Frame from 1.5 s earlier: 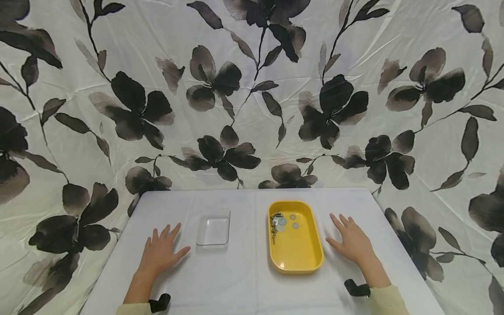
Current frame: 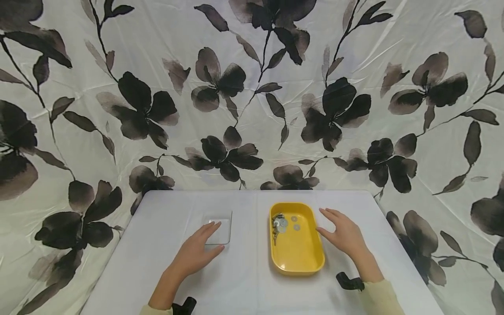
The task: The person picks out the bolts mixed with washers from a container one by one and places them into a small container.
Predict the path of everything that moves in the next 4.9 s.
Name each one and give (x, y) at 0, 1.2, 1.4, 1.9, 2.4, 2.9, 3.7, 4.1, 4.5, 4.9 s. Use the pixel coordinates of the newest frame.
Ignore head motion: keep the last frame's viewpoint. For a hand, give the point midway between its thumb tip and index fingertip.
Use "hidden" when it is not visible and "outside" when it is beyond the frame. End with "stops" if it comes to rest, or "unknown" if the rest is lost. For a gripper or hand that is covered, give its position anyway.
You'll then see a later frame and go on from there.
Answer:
left hand: (216, 234) (254, 239) (257, 239) (263, 243) stops
right hand: (311, 219) (296, 218) (294, 218) (289, 218) (281, 214) (276, 214) stops

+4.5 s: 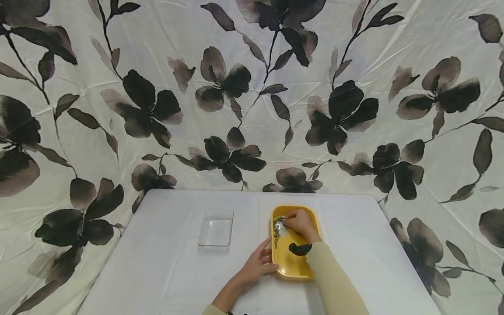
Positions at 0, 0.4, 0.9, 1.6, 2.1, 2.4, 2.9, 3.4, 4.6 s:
small silver bolt: hidden (283, 219) (280, 215) (272, 198) (247, 198) (239, 202) (224, 209) (216, 215) hidden
left hand: (267, 249) (266, 246) (249, 224) (204, 204) (186, 205) (189, 211) (193, 221) (197, 225) (197, 226)
right hand: (276, 220) (278, 220) (278, 214) (269, 196) (247, 194) (235, 198) (222, 208) (216, 216) (217, 219)

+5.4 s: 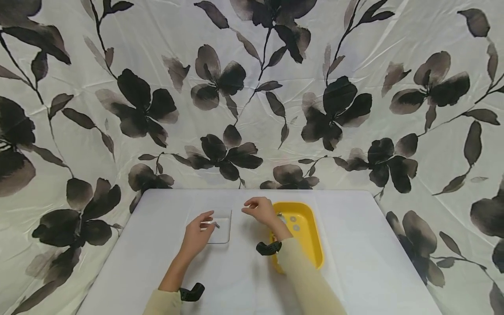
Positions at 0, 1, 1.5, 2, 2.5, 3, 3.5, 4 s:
left hand: (208, 217) (246, 226) (255, 236) (263, 244) stops
right hand: (236, 207) (270, 203) (273, 211) stops

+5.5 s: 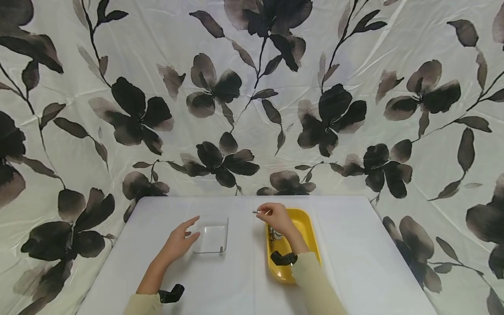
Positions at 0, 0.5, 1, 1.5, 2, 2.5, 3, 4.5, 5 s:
small silver bolt: (256, 212) (241, 215) (226, 220) (219, 226) (214, 231) (205, 241) stops
left hand: (193, 224) (189, 228) (191, 231) (192, 232) (192, 232) (191, 232) (190, 233) (250, 243) (258, 250)
right hand: (250, 214) (235, 216) (220, 221) (213, 226) (210, 230) (210, 231) (218, 228) (263, 220) (268, 224)

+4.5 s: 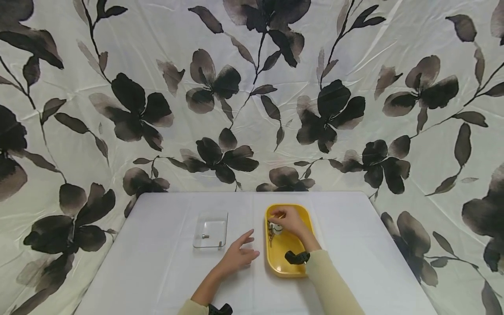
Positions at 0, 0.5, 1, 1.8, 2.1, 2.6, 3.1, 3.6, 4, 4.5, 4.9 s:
small silver bolt: hidden hidden hidden hidden hidden (272, 215) (269, 210) (265, 209) (258, 210) (245, 211) (235, 213)
left hand: (249, 238) (257, 245) (260, 248) (262, 248) (262, 248) (262, 248) (262, 248) (261, 248) (248, 237) (200, 226) (186, 228)
right hand: (262, 216) (267, 220) (264, 219) (267, 221) (268, 223) (266, 218) (264, 212) (260, 211) (253, 211) (240, 212) (231, 214)

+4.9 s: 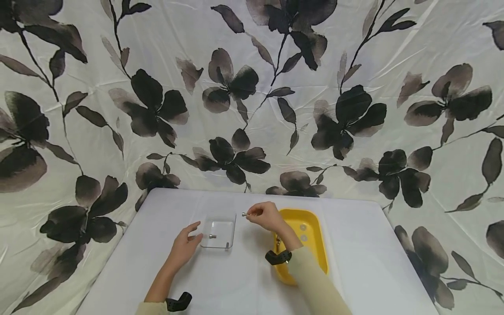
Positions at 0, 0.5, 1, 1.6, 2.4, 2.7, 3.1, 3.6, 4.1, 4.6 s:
small silver bolt: (245, 214) (231, 217) (225, 223) (222, 226) (225, 231) (227, 226) stops
left hand: (195, 226) (197, 229) (199, 230) (200, 229) (200, 230) (198, 230) (201, 224) (226, 223) (244, 227) (255, 236)
right hand: (240, 215) (227, 219) (221, 223) (218, 225) (221, 226) (229, 225) (241, 219) (264, 216) (278, 221) (278, 229)

